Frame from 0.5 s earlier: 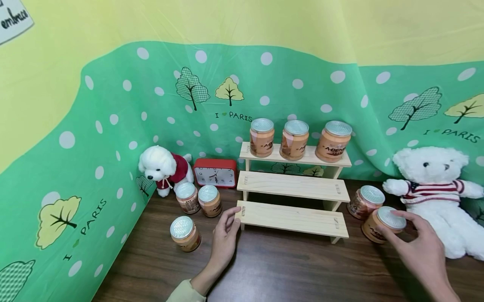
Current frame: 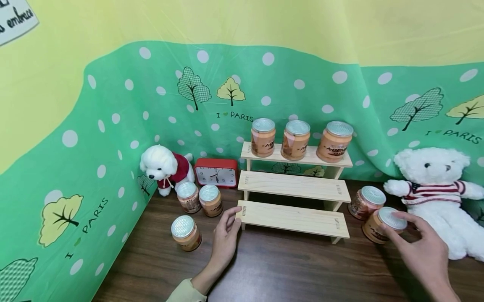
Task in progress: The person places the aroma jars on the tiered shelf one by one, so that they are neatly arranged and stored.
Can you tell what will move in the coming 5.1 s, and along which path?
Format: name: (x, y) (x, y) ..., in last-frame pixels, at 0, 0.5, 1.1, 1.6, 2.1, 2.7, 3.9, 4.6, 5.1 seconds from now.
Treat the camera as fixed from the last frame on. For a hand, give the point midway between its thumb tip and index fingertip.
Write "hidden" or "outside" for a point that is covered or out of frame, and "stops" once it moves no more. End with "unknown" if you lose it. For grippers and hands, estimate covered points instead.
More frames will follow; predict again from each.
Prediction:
orange aroma jar with silver lid: (383, 226) (384, 226) (375, 217) (360, 207) (339, 199) (312, 189) (279, 175) (265, 171) (265, 171)
right hand: (401, 222) (401, 222) (392, 213) (373, 204) (351, 195) (321, 185) (285, 170) (271, 165) (269, 165)

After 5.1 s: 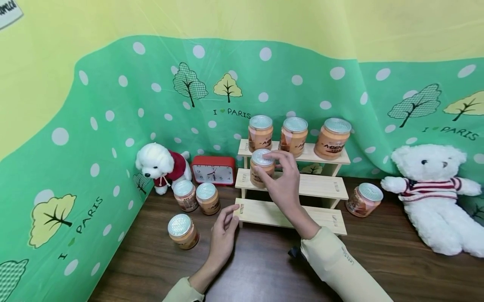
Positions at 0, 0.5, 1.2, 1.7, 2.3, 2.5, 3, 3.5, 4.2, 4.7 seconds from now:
right hand: (266, 163) (272, 162) (299, 165) (319, 174) (346, 184) (354, 185) (375, 189) (378, 191) stops

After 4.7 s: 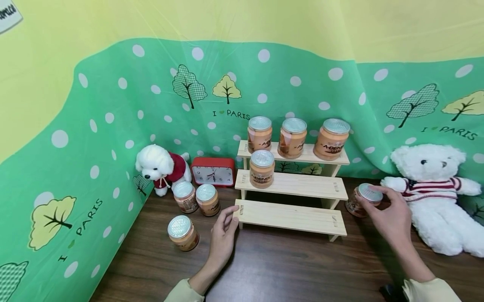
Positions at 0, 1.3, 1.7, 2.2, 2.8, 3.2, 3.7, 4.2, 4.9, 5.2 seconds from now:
orange aroma jar with reddish label: (365, 200) (374, 194) (373, 192) (359, 192) (343, 186) (333, 182) (327, 177) stops
right hand: (376, 194) (388, 186) (388, 184) (374, 183) (356, 179) (344, 176) (340, 172) (339, 171) (350, 176) (357, 182)

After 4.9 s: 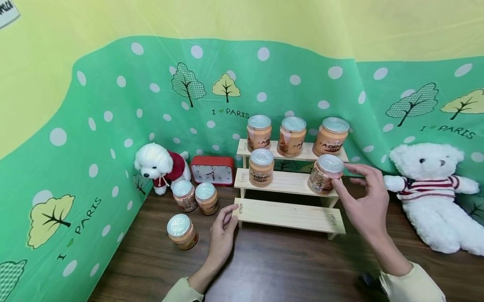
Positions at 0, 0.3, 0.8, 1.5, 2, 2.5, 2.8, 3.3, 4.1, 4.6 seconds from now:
left hand: (244, 212) (245, 212) (244, 212) (244, 212) (244, 212) (244, 212) (245, 212) (244, 216) (208, 221) (194, 221)
right hand: (349, 175) (356, 181) (358, 199) (349, 215) (346, 222) stops

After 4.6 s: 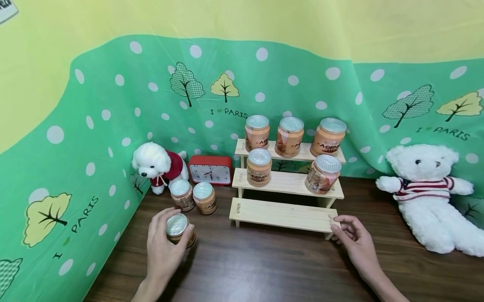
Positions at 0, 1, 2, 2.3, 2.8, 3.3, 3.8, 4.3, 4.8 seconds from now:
orange aroma jar with silver lid: (180, 231) (182, 231) (228, 229) (247, 228) (274, 218) (286, 210) (293, 208) (304, 207) (307, 207)
left hand: (192, 220) (190, 226) (242, 228) (263, 229) (291, 218) (303, 210) (311, 208) (317, 203) (319, 204)

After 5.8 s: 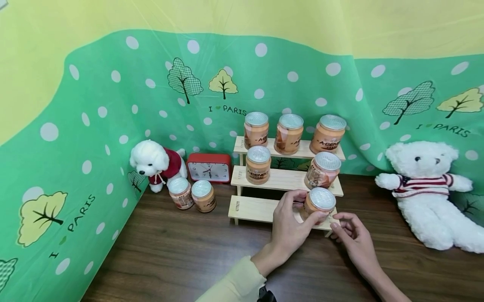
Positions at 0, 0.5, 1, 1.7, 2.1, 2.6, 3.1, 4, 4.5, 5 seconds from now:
left hand: (325, 204) (314, 207) (293, 210) (256, 192) (236, 181) (217, 176) (214, 182) (212, 191) (215, 193) (221, 191)

